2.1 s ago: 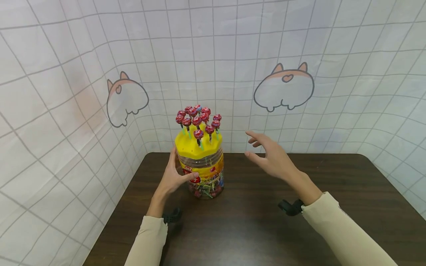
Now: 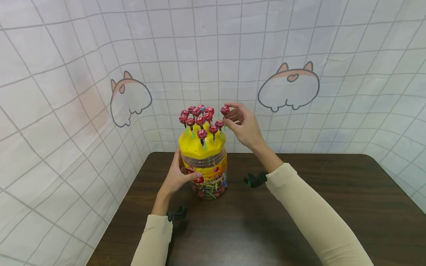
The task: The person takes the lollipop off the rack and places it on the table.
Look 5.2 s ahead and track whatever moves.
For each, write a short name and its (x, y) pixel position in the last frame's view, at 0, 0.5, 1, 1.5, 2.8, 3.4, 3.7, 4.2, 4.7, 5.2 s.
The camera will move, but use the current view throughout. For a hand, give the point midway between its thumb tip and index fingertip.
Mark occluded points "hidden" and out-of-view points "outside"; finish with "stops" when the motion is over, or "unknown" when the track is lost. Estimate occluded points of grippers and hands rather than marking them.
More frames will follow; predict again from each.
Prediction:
red lollipop with green stick: (225, 112) (240, 124) (250, 145) (253, 158) (248, 167) (246, 167) stops
right hand: (223, 114) (236, 123) (247, 143) (249, 156) (245, 166) (243, 166) (243, 166) (243, 166) (242, 165) (239, 146)

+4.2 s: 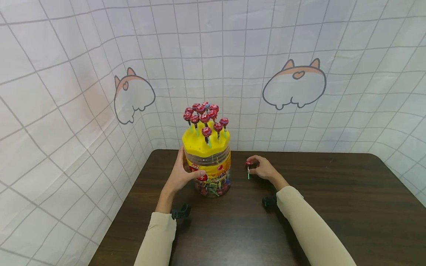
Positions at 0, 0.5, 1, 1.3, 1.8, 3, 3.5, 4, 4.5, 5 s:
red lollipop with green stick: (224, 123) (224, 123) (224, 123) (224, 123) (224, 123) (237, 121) (246, 135) (253, 144) (257, 148) (263, 152)
right hand: (246, 164) (246, 164) (243, 145) (234, 135) (226, 126) (235, 122) (243, 134) (250, 142) (255, 145) (259, 150)

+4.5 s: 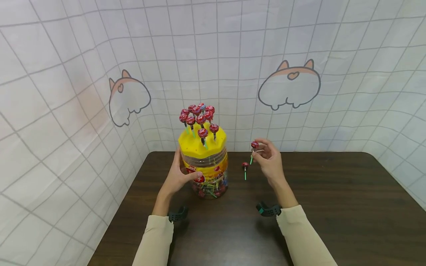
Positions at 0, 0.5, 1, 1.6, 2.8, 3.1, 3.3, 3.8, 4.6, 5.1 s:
red lollipop with green stick: (254, 149) (259, 153) (255, 161) (255, 166) (252, 165) (252, 165) (252, 165) (252, 166) stops
right hand: (251, 146) (255, 151) (253, 160) (253, 166) (251, 164) (250, 164) (250, 165) (250, 165) (251, 163) (239, 146)

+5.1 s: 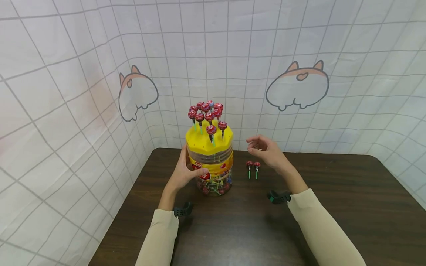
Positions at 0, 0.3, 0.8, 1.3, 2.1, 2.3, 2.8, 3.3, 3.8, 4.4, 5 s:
red lollipop with yellow stick: (222, 127) (222, 127) (223, 127) (223, 127) (226, 123) (229, 122) (241, 129) (251, 140) (258, 149) (264, 156) (266, 163)
right hand: (245, 146) (233, 136) (223, 128) (222, 129) (225, 123) (228, 124) (238, 129) (248, 139) (254, 147) (261, 153) (263, 160)

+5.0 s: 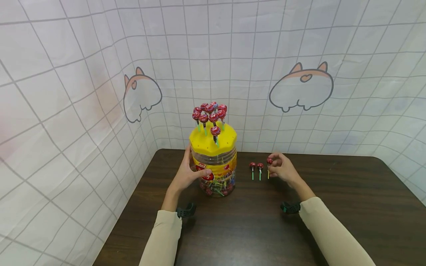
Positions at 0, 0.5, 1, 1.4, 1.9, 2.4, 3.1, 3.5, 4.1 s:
right hand: (266, 162) (265, 165) (265, 166) (265, 166) (264, 167) (264, 168) (263, 158) (245, 140) (222, 133)

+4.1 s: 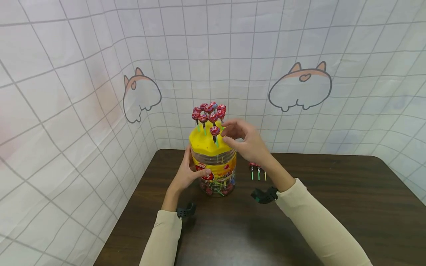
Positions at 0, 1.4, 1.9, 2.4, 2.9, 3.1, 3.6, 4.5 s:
red lollipop with green stick: (215, 133) (219, 129) (237, 132) (252, 139) (260, 146) (261, 149) (267, 156) (274, 164)
right hand: (221, 133) (218, 129) (236, 132) (249, 138) (256, 145) (258, 147) (264, 153) (270, 161)

